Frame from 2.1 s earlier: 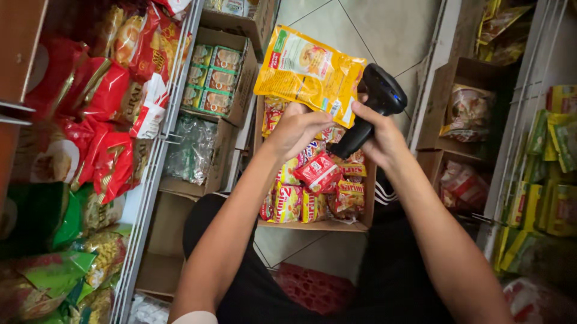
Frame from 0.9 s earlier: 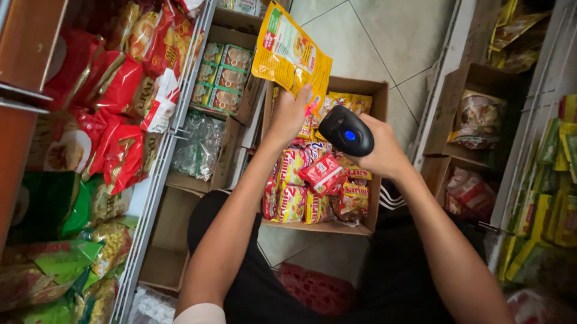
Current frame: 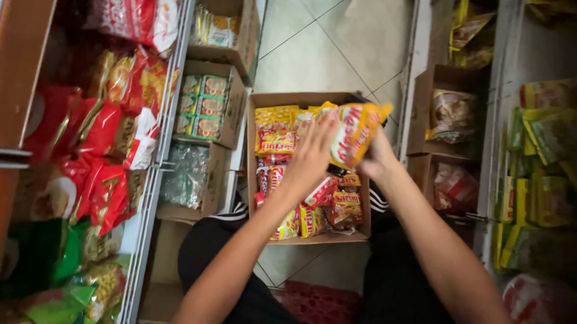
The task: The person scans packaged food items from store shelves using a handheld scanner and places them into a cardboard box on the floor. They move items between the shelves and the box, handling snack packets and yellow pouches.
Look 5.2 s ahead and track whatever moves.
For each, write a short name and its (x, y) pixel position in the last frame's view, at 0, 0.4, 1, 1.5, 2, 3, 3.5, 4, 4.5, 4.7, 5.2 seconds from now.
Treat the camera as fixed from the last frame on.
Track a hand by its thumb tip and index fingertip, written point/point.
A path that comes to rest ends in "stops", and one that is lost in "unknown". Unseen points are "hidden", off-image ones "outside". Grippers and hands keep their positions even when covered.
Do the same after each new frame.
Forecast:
black handheld barcode scanner: (357, 101) (379, 118) outside hidden hidden hidden (567, 159) (357, 97) (355, 115) (358, 113) (356, 109)
yellow Masako seasoning pouch: (354, 133) (378, 160) outside hidden hidden hidden hidden hidden hidden hidden hidden
yellow Masako seasoning pouch: hidden hidden hidden hidden hidden hidden hidden (330, 101) (330, 101) (334, 89) (337, 90)
left hand: (320, 151)/(331, 119) (352, 192)/(380, 156) outside unknown
right hand: (361, 114)/(342, 116) (395, 132)/(364, 127) outside unknown

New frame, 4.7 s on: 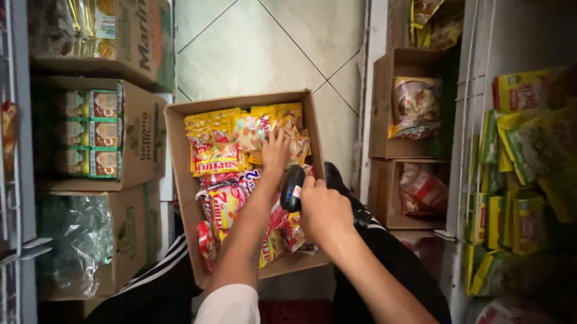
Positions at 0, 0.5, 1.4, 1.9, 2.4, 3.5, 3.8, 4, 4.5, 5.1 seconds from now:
black handheld barcode scanner: (293, 188) (288, 187) (290, 199) (319, 192) (288, 205) (273, 237) (291, 214) (304, 207) (335, 237) outside
yellow Masako seasoning pouch: (261, 131) (263, 142) outside outside (96, 314) (99, 265) (117, 291) (172, 309) outside outside
left hand: (286, 147)/(286, 136) (271, 154)/(271, 147) (122, 250)/(115, 221) (217, 239)/(223, 199) (203, 221)/(193, 182) (205, 218)/(179, 175) (206, 208)/(197, 181) (228, 220)/(223, 195) (251, 271)/(262, 238) (357, 315)/(340, 259)
right hand: (313, 208)/(314, 189) (303, 207)/(309, 186) (265, 244)/(264, 208) (289, 212)/(298, 194) (280, 232)/(280, 218) (279, 266)/(274, 242) (278, 239)/(277, 226) (288, 207)/(289, 209) (294, 274)/(303, 228) outside/(480, 320)

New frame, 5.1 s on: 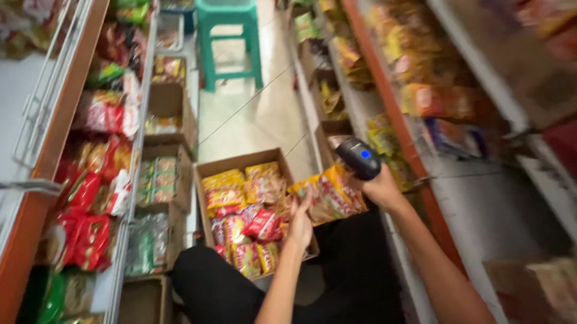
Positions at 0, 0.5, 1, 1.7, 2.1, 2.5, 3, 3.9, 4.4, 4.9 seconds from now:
black handheld barcode scanner: (359, 159) (473, 146) hidden hidden hidden outside (279, 143) (291, 151) (288, 141) (263, 155)
yellow Masako seasoning pouch: (329, 194) (411, 183) outside hidden hidden hidden hidden hidden hidden hidden
yellow Masako seasoning pouch: (265, 184) (265, 184) (265, 184) (265, 184) (265, 184) (265, 184) (265, 184) (285, 163) (267, 158) (264, 168)
left hand: (310, 195)/(304, 183) (388, 180)/(353, 155) outside unknown
right hand: (348, 179)/(349, 162) (454, 170)/(472, 150) unknown

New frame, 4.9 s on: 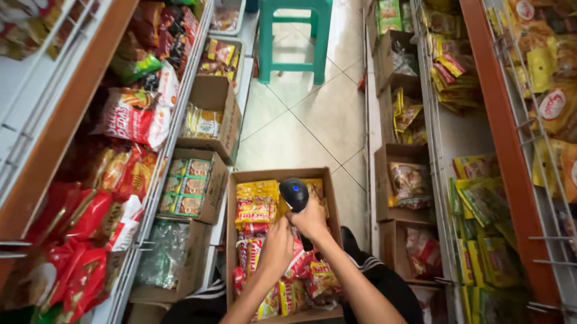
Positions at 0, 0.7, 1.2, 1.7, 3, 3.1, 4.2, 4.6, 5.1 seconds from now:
black handheld barcode scanner: (294, 195) (338, 171) (349, 169) (345, 173) (306, 200) (316, 191) outside hidden hidden
yellow Masako seasoning pouch: (293, 216) (307, 202) (300, 194) (294, 194) (280, 209) (285, 204) (556, 322) hidden hidden
left hand: (291, 230)/(290, 218) (279, 201)/(292, 197) (270, 189)/(276, 183) (265, 182)/(266, 175) (272, 188)/(273, 185) (271, 188)/(268, 185) outside/(435, 255) unknown
right hand: (288, 210)/(294, 196) (322, 193)/(319, 180) (329, 185)/(336, 175) (334, 188)/(338, 181) (309, 217)/(309, 205) (313, 209)/(312, 204) outside unknown

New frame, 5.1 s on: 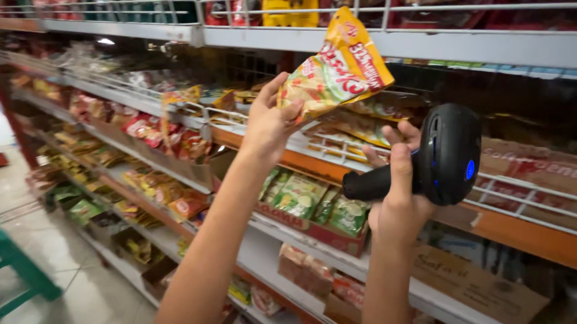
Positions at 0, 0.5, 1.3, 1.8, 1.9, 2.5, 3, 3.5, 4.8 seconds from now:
black handheld barcode scanner: (440, 157) (448, 162) (396, 134) (241, 179) (216, 186) (221, 176) (227, 171) (235, 170) (77, 190)
yellow Masako seasoning pouch: (335, 72) (364, 122) (349, 124) (349, 124) (349, 124) (349, 124) (349, 124) (349, 124) hidden
strip of yellow seasoning sachets: (176, 99) (176, 99) (176, 99) (176, 99) (176, 99) (184, 108) (241, 104) (239, 98) outside
left hand: (299, 103)/(284, 75) (322, 116)/(323, 91) (372, 105)/(366, 87) (216, 170)/(215, 163) (194, 176)/(195, 171) (183, 130)/(165, 109) (234, 106)/(240, 95) (245, 113)/(236, 99) outside
right hand: (402, 150)/(414, 136) (404, 159)/(422, 142) (364, 146)/(381, 144) (229, 192)/(238, 177) (207, 199)/(214, 183) (208, 190)/(216, 175) (215, 186)/(222, 175) (224, 184)/(233, 171) (50, 187)/(49, 189)

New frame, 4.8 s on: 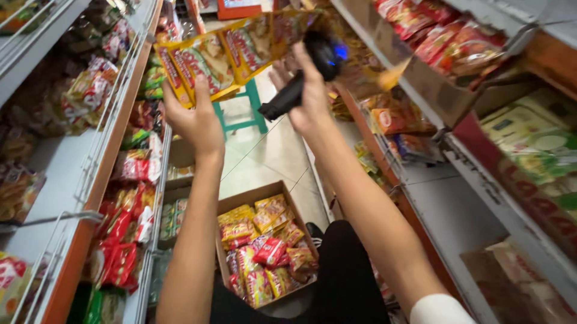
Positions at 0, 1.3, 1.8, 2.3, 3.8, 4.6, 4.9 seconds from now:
black handheld barcode scanner: (316, 65) (262, 181) hidden hidden (284, 220) (261, 224) (261, 224)
strip of yellow seasoning sachets: (257, 47) hidden hidden hidden (243, 184) (266, 206) (264, 205)
left hand: (200, 75)/(188, 70) (260, 190)/(252, 186) (249, 194)/(245, 192) (250, 192)/(254, 192) (240, 187)/(234, 180) (253, 209)/(257, 198) (261, 217)/(257, 192)
right hand: (299, 53)/(294, 55) (258, 187)/(262, 184) unknown

